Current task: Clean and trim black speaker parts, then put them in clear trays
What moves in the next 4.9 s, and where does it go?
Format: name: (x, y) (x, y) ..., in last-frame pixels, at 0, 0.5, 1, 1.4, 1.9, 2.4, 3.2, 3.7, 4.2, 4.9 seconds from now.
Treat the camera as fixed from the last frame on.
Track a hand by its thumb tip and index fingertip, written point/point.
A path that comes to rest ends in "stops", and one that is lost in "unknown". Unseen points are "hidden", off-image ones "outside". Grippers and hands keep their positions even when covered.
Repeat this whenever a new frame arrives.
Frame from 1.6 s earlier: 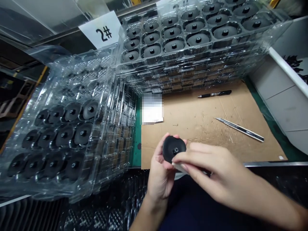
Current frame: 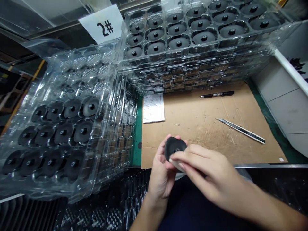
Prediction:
black speaker part: (175, 150) (181, 155) (183, 170) (183, 162) (187, 163) (185, 153) (178, 141) (180, 152) (181, 167) (187, 162)
small cream sponge wedge: (176, 164) (190, 148) hidden hidden hidden (186, 134) (179, 150) (194, 151) (202, 144) (213, 136)
left hand: (178, 159)/(173, 136) (173, 169)/(173, 138) (173, 164)/(184, 147) (168, 167)/(184, 145) (182, 157)/(189, 145) (175, 157)/(185, 140) (176, 150)/(178, 136) (175, 158)/(174, 137) (179, 162)/(182, 145) (178, 166)/(187, 145)
right hand: (183, 163)/(167, 157) (197, 154)/(185, 147) (187, 156)/(172, 155) (197, 145)/(191, 144) (186, 153)/(174, 149) (189, 138)/(178, 135) (186, 155)/(171, 149) (198, 155)/(186, 152) (188, 151)/(173, 151) (212, 141)/(204, 131)

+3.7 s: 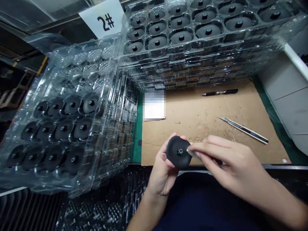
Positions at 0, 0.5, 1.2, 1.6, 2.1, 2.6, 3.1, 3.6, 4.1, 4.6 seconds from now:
black speaker part: (179, 152) (180, 167) (186, 162) (182, 160) (179, 158) (176, 149) (181, 153) (178, 155) (178, 149) (177, 144)
small cream sponge wedge: (193, 153) (201, 145) (212, 135) (167, 166) (199, 152) (179, 159) (193, 141) (196, 144) (195, 139) (195, 139)
silver utility knife: (244, 130) (244, 130) (244, 130) (244, 130) (244, 130) (244, 130) (244, 130) (244, 130) (242, 131) (219, 139)
left hand: (174, 158)/(174, 137) (177, 162)/(182, 145) (177, 166)/(187, 145) unknown
right hand: (198, 156)/(185, 152) (187, 151)/(172, 151) (213, 141)/(204, 131) (184, 159)/(169, 156) (200, 146)/(194, 143) (181, 162)/(166, 158) (204, 143)/(194, 135) (199, 140)/(194, 137) (222, 127)/(224, 117) (212, 137)/(210, 130)

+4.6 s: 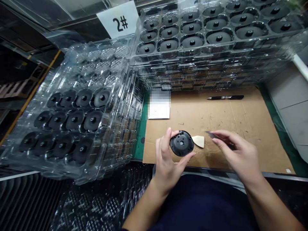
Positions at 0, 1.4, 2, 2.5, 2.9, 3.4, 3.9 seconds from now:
black speaker part: (181, 143) (182, 143) (182, 142) (180, 143) (186, 148) (189, 152) (191, 154)
silver utility knife: (224, 141) (228, 155) (225, 154) (224, 162) (233, 161) (238, 159) (240, 162)
left hand: (191, 154)/(168, 131) (191, 150)/(172, 133) (190, 149)/(172, 132) (189, 150)/(170, 132) (197, 157)/(172, 133) (199, 156)/(181, 143) (198, 158)/(184, 148)
right hand: (216, 140)/(215, 133) (210, 156)/(204, 150) (208, 153)/(203, 146) (208, 161)/(202, 155) (204, 157)/(200, 154) (204, 154)/(204, 161) (204, 155)/(205, 164)

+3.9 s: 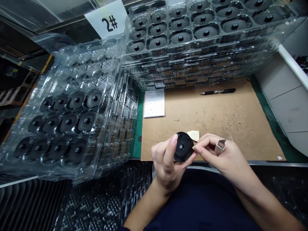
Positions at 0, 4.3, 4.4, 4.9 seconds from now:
black speaker part: hidden (227, 127) (198, 144) (168, 143)
silver utility knife: (220, 147) (232, 132) stops
left hand: (191, 151)/(173, 141) (183, 146)/(179, 127) (186, 157)/(184, 129) (160, 146)/(167, 134)
right hand: (196, 147)/(197, 155) (223, 147)/(213, 116) (207, 155)/(198, 124) (185, 145)/(185, 127)

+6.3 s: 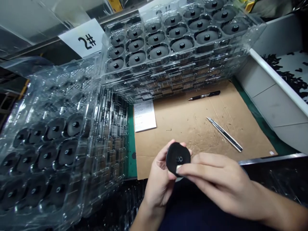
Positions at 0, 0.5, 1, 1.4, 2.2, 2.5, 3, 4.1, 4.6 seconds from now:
black speaker part: (178, 159) (181, 161) (184, 164) (178, 158) (171, 155) (166, 152) (166, 155) (162, 146) (167, 147)
small cream sponge wedge: (179, 173) (179, 156) (180, 139) (194, 140) (167, 147) (171, 153) (179, 164) (185, 141) (158, 161)
right hand: (193, 174)/(176, 167) (189, 159)/(174, 157) (185, 150)/(172, 146) (194, 141)/(190, 134) (182, 150)/(173, 140) (173, 164)/(160, 157) (185, 166)/(172, 159) (187, 143)/(181, 138) (170, 158)/(159, 152)

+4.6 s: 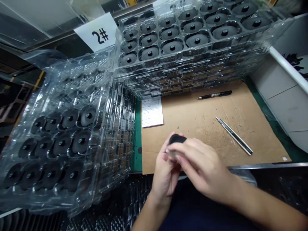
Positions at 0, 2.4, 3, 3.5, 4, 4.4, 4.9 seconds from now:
black speaker part: (177, 142) hidden (172, 160) (169, 157) (164, 158) (172, 152) (176, 160)
small cream sponge wedge: (172, 155) hidden (196, 138) (178, 159) (192, 151) (156, 165) (182, 153)
right hand: (183, 153)/(171, 146) (179, 158)/(166, 159) (197, 146)/(188, 137) (189, 158)/(172, 158) (195, 147)/(191, 143) (176, 172)/(162, 160) (194, 163)/(178, 156)

